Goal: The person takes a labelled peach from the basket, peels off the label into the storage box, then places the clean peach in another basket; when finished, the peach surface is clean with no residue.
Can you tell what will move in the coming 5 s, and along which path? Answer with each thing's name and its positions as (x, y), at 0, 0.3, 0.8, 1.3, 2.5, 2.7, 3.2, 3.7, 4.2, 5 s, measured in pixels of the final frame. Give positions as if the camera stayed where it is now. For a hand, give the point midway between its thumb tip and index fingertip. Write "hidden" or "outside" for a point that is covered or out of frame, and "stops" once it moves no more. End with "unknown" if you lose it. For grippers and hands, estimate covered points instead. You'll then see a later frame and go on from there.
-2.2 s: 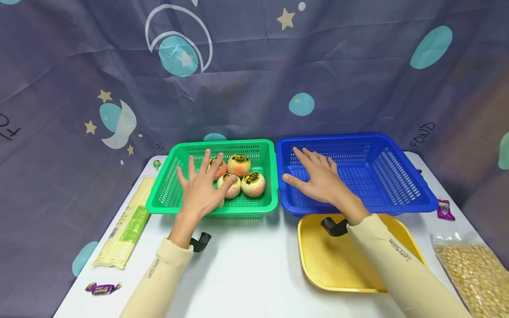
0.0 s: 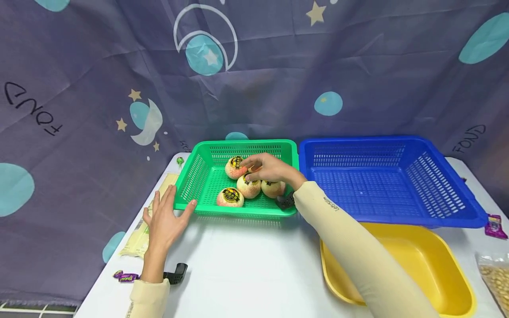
pale pink-yellow peach: (249, 186) (249, 186) (249, 186) (249, 187) (250, 187) (247, 182) (261, 172) (290, 195) (294, 239) (291, 250)
round black and yellow label: (250, 178) (250, 178) (250, 179) (252, 181) (253, 180) (250, 175) (267, 164) (297, 186) (297, 228) (293, 243)
right hand: (250, 173) (250, 177) (252, 182) (250, 187) (252, 186) (249, 181) (262, 169) (292, 192) (294, 237) (289, 248)

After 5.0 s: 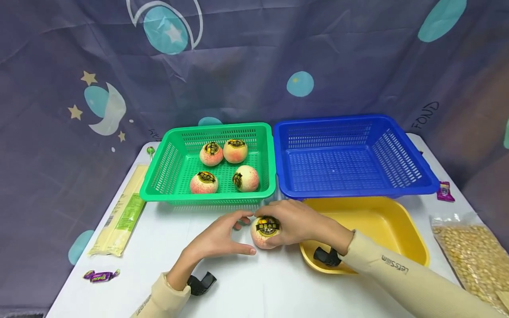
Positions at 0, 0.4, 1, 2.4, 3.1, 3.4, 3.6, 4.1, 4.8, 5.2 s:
pale pink-yellow peach: (266, 232) (267, 231) (264, 235) (264, 237) (264, 237) (263, 237) (263, 237) (262, 238) (261, 226) (279, 171)
round black and yellow label: (268, 226) (269, 226) (267, 229) (317, 225) (319, 252) stops
left hand: (261, 233) (267, 232) (272, 237) (271, 239) (270, 239) (270, 239) (270, 239) (268, 240) (266, 227) (284, 171)
right hand: (265, 231) (272, 229) (268, 231) (318, 219) (322, 228) (323, 230) (322, 238) (342, 211) (412, 167) (415, 167)

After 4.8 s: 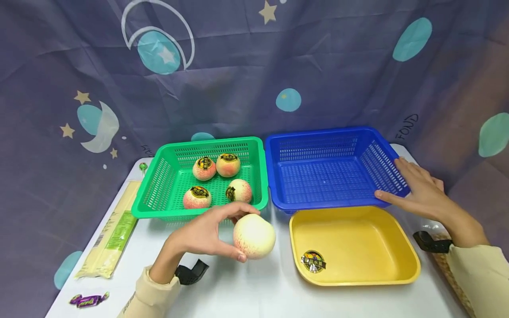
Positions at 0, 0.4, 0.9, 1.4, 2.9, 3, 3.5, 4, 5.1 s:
pale pink-yellow peach: (254, 237) (270, 182) (305, 148) (326, 144) (323, 163) stops
left hand: (259, 237) (276, 182) (315, 146) (337, 143) (335, 154) (336, 154) (302, 158) (215, 168) (160, 197)

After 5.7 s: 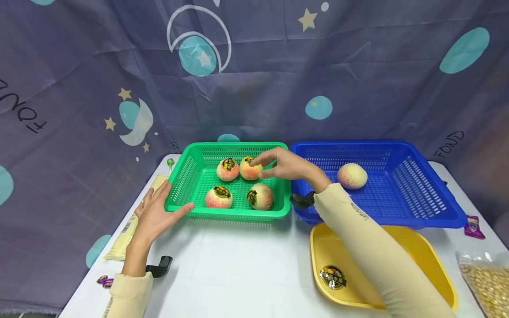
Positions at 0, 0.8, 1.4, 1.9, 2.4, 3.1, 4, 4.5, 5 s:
pale pink-yellow peach: (261, 197) (259, 198) (254, 198) (250, 198) (249, 190) (255, 189) (272, 245) (272, 248) (277, 247)
round black and yellow label: (252, 198) (251, 198) (246, 197) (243, 197) (242, 187) (250, 186) (266, 244) (266, 246) (273, 245)
left hand: (186, 192) (186, 192) (186, 192) (186, 192) (186, 192) (185, 192) (236, 216) (256, 247) (279, 252)
right hand: (262, 172) (257, 195) (254, 198) (252, 198) (252, 189) (258, 188) (275, 244) (275, 248) (282, 250)

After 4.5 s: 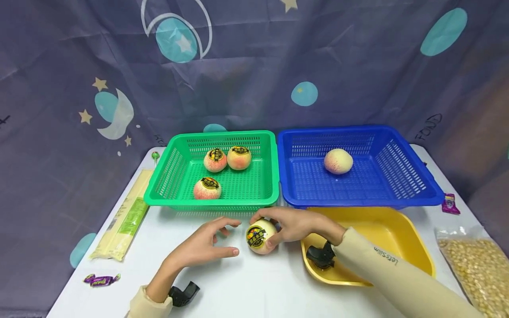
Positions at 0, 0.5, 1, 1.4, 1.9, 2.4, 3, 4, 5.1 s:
pale pink-yellow peach: (262, 237) (267, 236) (270, 240) (263, 244) (262, 244) (260, 241) (261, 240) (260, 241) (283, 244)
round black and yellow label: (256, 236) (263, 234) (270, 238) (268, 245) (270, 242) (297, 236) (329, 242) (320, 236) (320, 236)
left hand: (246, 237) (270, 240) (276, 244) (270, 247) (270, 246) (267, 244) (266, 243) (266, 243) (289, 246)
right hand: (265, 237) (271, 238) (277, 234) (264, 240) (271, 241) (296, 228) (333, 236) (338, 230) (420, 178)

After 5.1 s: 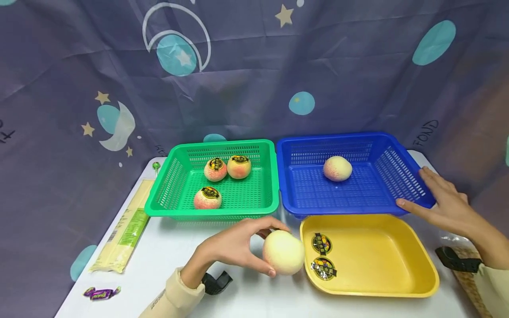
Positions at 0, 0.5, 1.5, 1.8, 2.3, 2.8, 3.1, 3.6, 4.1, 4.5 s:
pale pink-yellow peach: (283, 253) (351, 197) (361, 173) (360, 188) (354, 192) stops
left hand: (290, 254) (358, 198) (371, 174) (369, 189) (365, 190) (363, 180) (341, 176) (236, 170) (171, 190) (170, 194)
right hand: (419, 184) (417, 184) (415, 184) (417, 185) (417, 184) (418, 185) (417, 184) (421, 182) (373, 162) (313, 159)

